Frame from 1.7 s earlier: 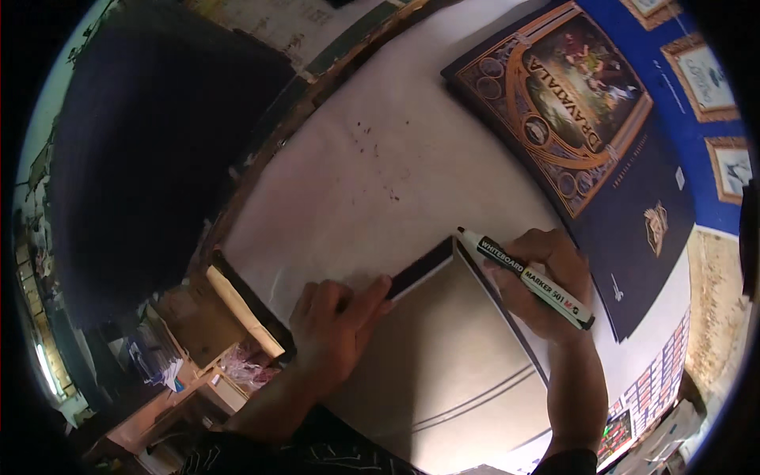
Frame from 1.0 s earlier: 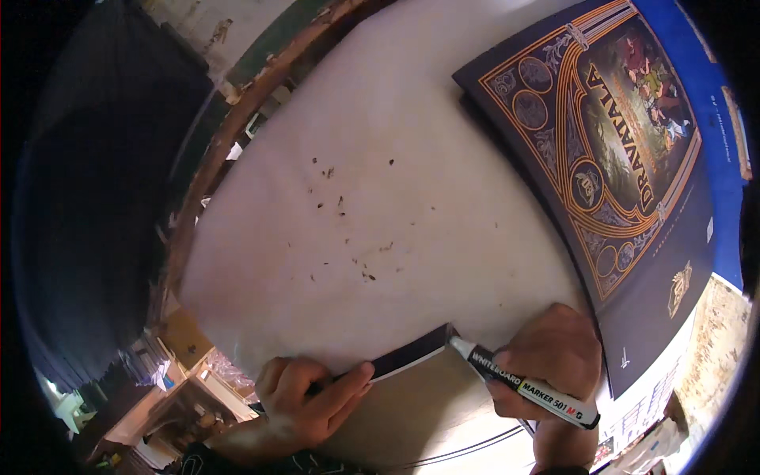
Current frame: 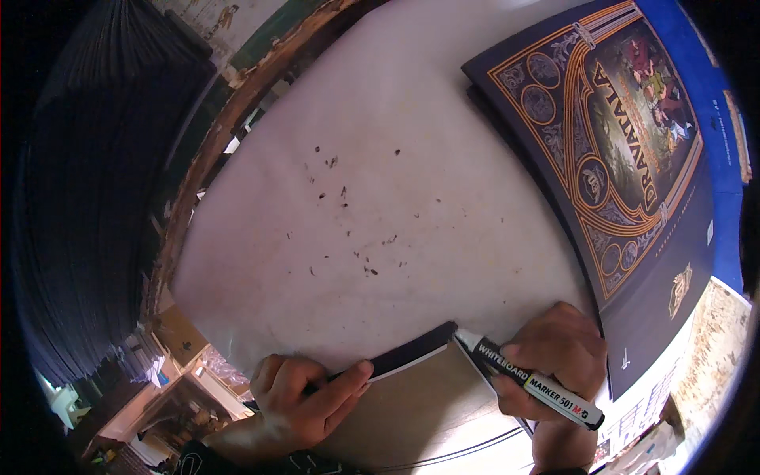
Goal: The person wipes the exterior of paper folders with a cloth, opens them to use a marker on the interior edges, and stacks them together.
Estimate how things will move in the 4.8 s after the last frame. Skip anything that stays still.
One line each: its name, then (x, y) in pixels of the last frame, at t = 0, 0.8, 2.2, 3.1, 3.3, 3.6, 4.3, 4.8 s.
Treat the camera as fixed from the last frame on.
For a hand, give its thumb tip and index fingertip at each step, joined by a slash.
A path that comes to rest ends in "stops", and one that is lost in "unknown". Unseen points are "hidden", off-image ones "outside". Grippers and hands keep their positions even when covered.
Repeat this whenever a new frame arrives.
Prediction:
whiteboard marker: (528, 378) (529, 378) (542, 387) (531, 377) (535, 373) (570, 362) (490, 437) outside
navy printed folder with beige interior: (422, 427) (421, 427) (429, 431) (425, 427) (425, 426) (419, 442) (433, 447) outside
left hand: (355, 386)/(364, 365) (353, 384)/(364, 365) (356, 386)/(367, 363) (356, 384)/(365, 365) (357, 383)/(366, 364) (364, 378)/(346, 357) (383, 338)/(363, 325) outside
right hand: (493, 370)/(514, 353) (490, 365)/(511, 354) (495, 371)/(515, 357) (491, 365)/(513, 354) (498, 367)/(518, 350) (539, 330)/(548, 315) (440, 430)/(488, 425) outside

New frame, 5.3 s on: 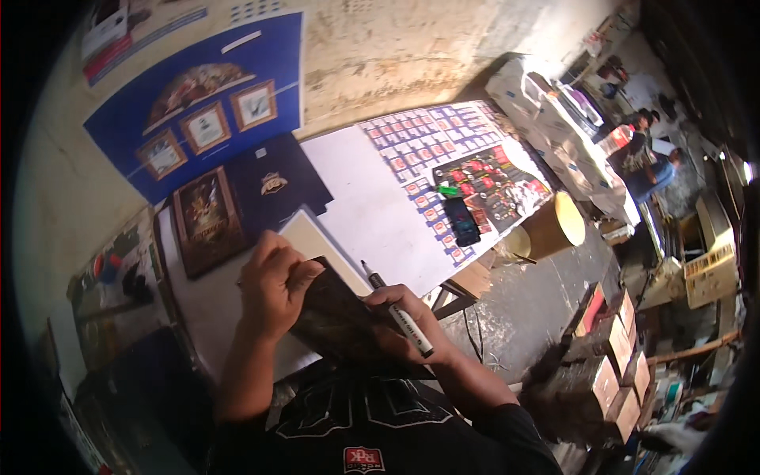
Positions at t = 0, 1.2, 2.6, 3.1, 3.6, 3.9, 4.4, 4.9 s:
whiteboard marker: (398, 309) (474, 287) (449, 288) (452, 298) stops
navy printed folder with beige interior: (330, 297) (284, 284) (272, 288) stops
left hand: (326, 261)/(299, 264) (382, 337)/(339, 314) (380, 382)/(334, 349) (390, 392)/(343, 365) stops
right hand: (383, 331)/(371, 297) (469, 306)/(448, 281) (451, 309)/(425, 299) (443, 339)/(427, 328) (437, 343)/(423, 331) (439, 344)/(425, 329) (446, 350)/(427, 337) (445, 345)/(430, 331)

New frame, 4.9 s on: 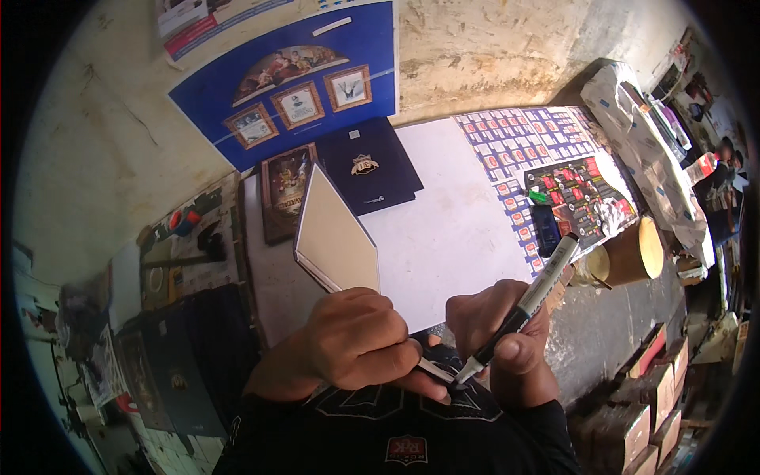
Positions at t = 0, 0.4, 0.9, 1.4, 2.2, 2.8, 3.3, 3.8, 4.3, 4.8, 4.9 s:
whiteboard marker: (518, 311) (455, 352) (548, 58) (279, 201) (296, 195) (448, 247) (496, 226) (477, 218) stops
navy printed folder with beige interior: (342, 261) (302, 269) (452, 120) (337, 211) (313, 189) (322, 180) stops
navy printed folder with beige interior: (161, 375) (161, 375) (161, 375) (161, 375) (161, 375) (169, 376) (174, 376) (163, 396) (144, 377) (243, 278) (270, 280)
black cloth: (210, 242) (210, 242) (210, 242) (210, 242) (210, 242) (210, 242) (210, 242) (210, 242) (219, 233) (430, 269) (440, 296)
left hand: (436, 389)/(399, 352) (401, 351)/(359, 314) outside outside (206, 422)/(210, 428) (187, 457)/(187, 459) (193, 433)/(199, 443) (187, 457)/(193, 457) (180, 443)/(175, 436) (246, 374)/(230, 362) (283, 359)/(270, 348)
right hand: (498, 352)/(488, 334) (445, 367)/(428, 342) (528, 56)/(519, 33) (290, 191)/(278, 171) (317, 198)/(302, 182) (446, 254)/(439, 233) (503, 214)/(490, 197) (313, 227)/(297, 208) (223, 229)/(224, 230) (422, 237)/(412, 236) (432, 260)/(413, 268)

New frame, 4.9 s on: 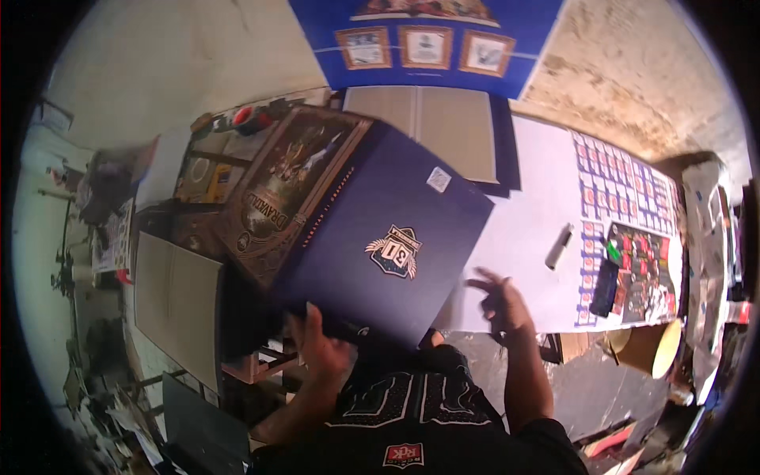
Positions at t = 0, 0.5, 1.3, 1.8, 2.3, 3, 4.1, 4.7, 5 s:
navy printed folder with beige interior: (338, 226) (411, 277) (404, 272) (406, 273) (413, 275) (409, 270) (416, 256) (418, 259) (413, 263)
black cloth: (496, 309) (516, 269) (507, 245) (488, 256) (417, 237) (515, 254) (502, 257) (360, 280) (420, 266)
left hand: (313, 310)/(302, 291) (419, 339)/(419, 345) (394, 295)/(393, 287) (395, 294)/(394, 289) (394, 295)/(389, 288) (393, 344)/(401, 316) (401, 329)/(405, 300) (336, 332)/(344, 343) (331, 329)/(336, 342)
right hand: (506, 270)/(481, 264) (527, 246)/(522, 244) (472, 237)/(481, 220) (466, 244)/(474, 228) (416, 247)/(422, 224) (476, 258)/(485, 237) (471, 246)/(483, 226) (348, 289)/(339, 269) (368, 276)/(364, 258)

